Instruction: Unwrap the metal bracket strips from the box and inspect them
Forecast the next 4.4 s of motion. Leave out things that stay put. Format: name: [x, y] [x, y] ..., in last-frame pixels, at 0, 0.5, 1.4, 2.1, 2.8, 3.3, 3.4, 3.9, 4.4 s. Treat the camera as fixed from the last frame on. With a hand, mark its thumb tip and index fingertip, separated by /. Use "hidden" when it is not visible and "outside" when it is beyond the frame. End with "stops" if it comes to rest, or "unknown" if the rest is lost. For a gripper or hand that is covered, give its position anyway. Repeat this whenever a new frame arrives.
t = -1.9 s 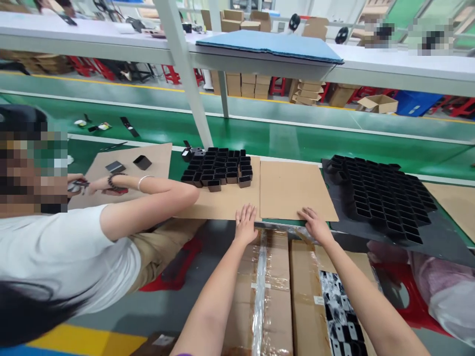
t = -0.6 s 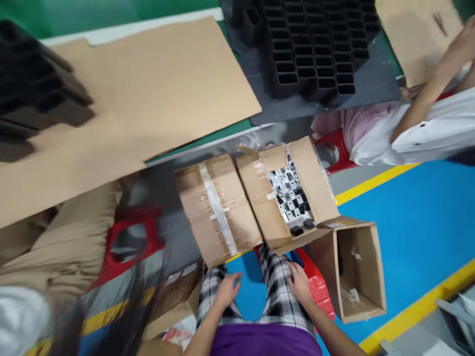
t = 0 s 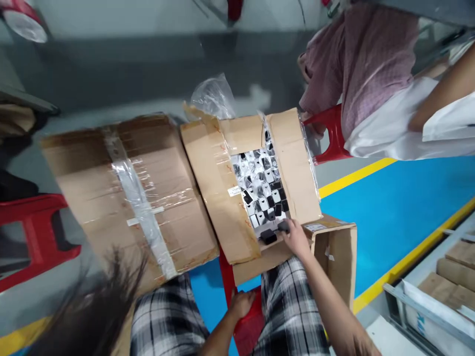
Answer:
open cardboard box of casings: [254, 193] [254, 193] [257, 206] [262, 204] stops
red plastic stool: [249, 314] [256, 304] [262, 298] stops
left hand: [257, 296]/[254, 300] [257, 288]/[252, 288] [240, 261]/[233, 256] [256, 229]/[252, 216] [247, 234]/[247, 224] [256, 234]/[250, 221] [254, 233]/[249, 222] [245, 231]/[245, 225] [248, 247]/[243, 233]
right hand: [284, 233]/[282, 222] [284, 232]/[282, 218] [261, 228]/[255, 215] [262, 223]/[256, 218] [261, 230]/[255, 226] [266, 236]/[259, 225] [265, 237]/[260, 224] [262, 237]/[254, 227] [260, 235]/[254, 230]

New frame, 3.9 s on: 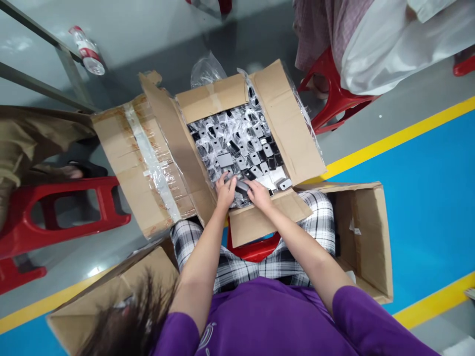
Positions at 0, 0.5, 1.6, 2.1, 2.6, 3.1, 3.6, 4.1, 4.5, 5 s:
left hand: [232, 181]/[236, 179] [241, 201]/[236, 188] [233, 203]/[238, 197] [240, 206]/[235, 189] [245, 200]/[239, 189] [246, 195]/[239, 185] [252, 187]/[243, 174] [255, 192]/[251, 179] [257, 193]/[256, 180] [260, 191]/[256, 179]
right hand: [249, 187]/[244, 180] [248, 186]/[245, 184] [242, 195]/[240, 189] [245, 192]/[243, 190] [251, 185]/[247, 180] [254, 179]/[251, 174] [264, 176]/[258, 167] [266, 174]/[258, 166] [265, 185]/[264, 177] [262, 183]/[260, 170]

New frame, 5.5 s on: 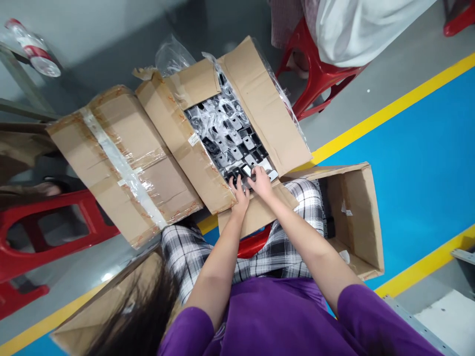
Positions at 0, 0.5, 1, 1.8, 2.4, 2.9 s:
left hand: [245, 188]/[240, 176] [247, 182]/[238, 168] [245, 172]/[241, 160] [249, 178]/[252, 176] [236, 191]/[233, 182] [225, 194]/[223, 180]
right hand: [250, 177]/[250, 173] [254, 164]/[248, 154] [252, 170]/[250, 161] [255, 173]/[251, 165] [248, 170]/[243, 158] [229, 186]/[240, 156]

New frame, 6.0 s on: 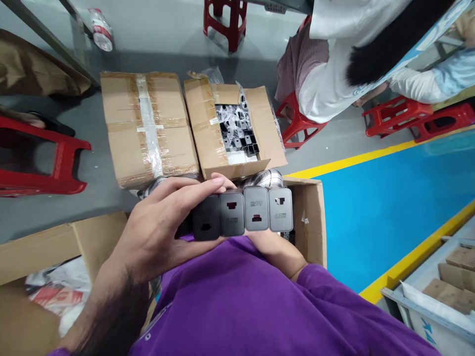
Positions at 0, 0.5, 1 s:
left hand: [226, 238]/[225, 179] [233, 234]/[235, 177] [228, 225]/[232, 177]

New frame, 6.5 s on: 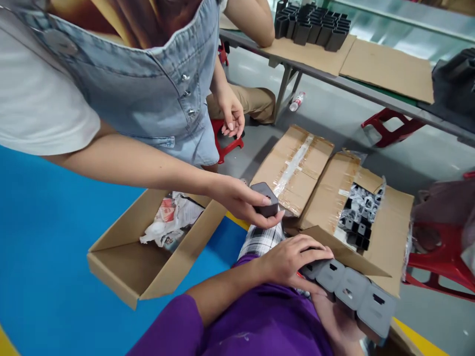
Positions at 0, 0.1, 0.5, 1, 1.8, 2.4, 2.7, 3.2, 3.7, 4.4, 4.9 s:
row of dark rectangular casings: [343, 288] [338, 282] [333, 274] [328, 270] [364, 291] [417, 316] [427, 319] [417, 316] [417, 319] [437, 334] [433, 330]
left hand: [328, 292]/[336, 257] [324, 289]/[333, 255] [320, 279]/[324, 246] [298, 267]/[296, 225] [331, 309]/[331, 232] [379, 352]/[388, 276] outside/[411, 286] outside/[408, 284] outside/[420, 293] outside/[406, 289] [377, 349]/[398, 284]

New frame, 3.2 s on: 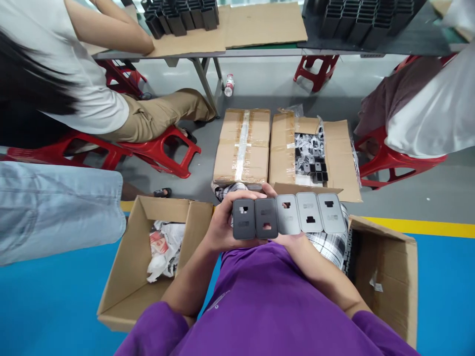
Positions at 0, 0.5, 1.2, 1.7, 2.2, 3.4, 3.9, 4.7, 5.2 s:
row of dark rectangular casings: [288, 216] [290, 218] [292, 220] [293, 218] [291, 215] [301, 205] [298, 210] [266, 215] [268, 216]
left hand: [269, 249]/[256, 200] [270, 250]/[260, 202] [271, 251]/[260, 203] [271, 250]/[262, 203] [265, 234]/[263, 193] [268, 227]/[264, 191] [258, 208]/[254, 183] [252, 188]/[270, 194] [253, 187]/[276, 194]
right hand: [281, 195]/[263, 186] [274, 198]/[258, 189] [269, 194]/[257, 193] unknown

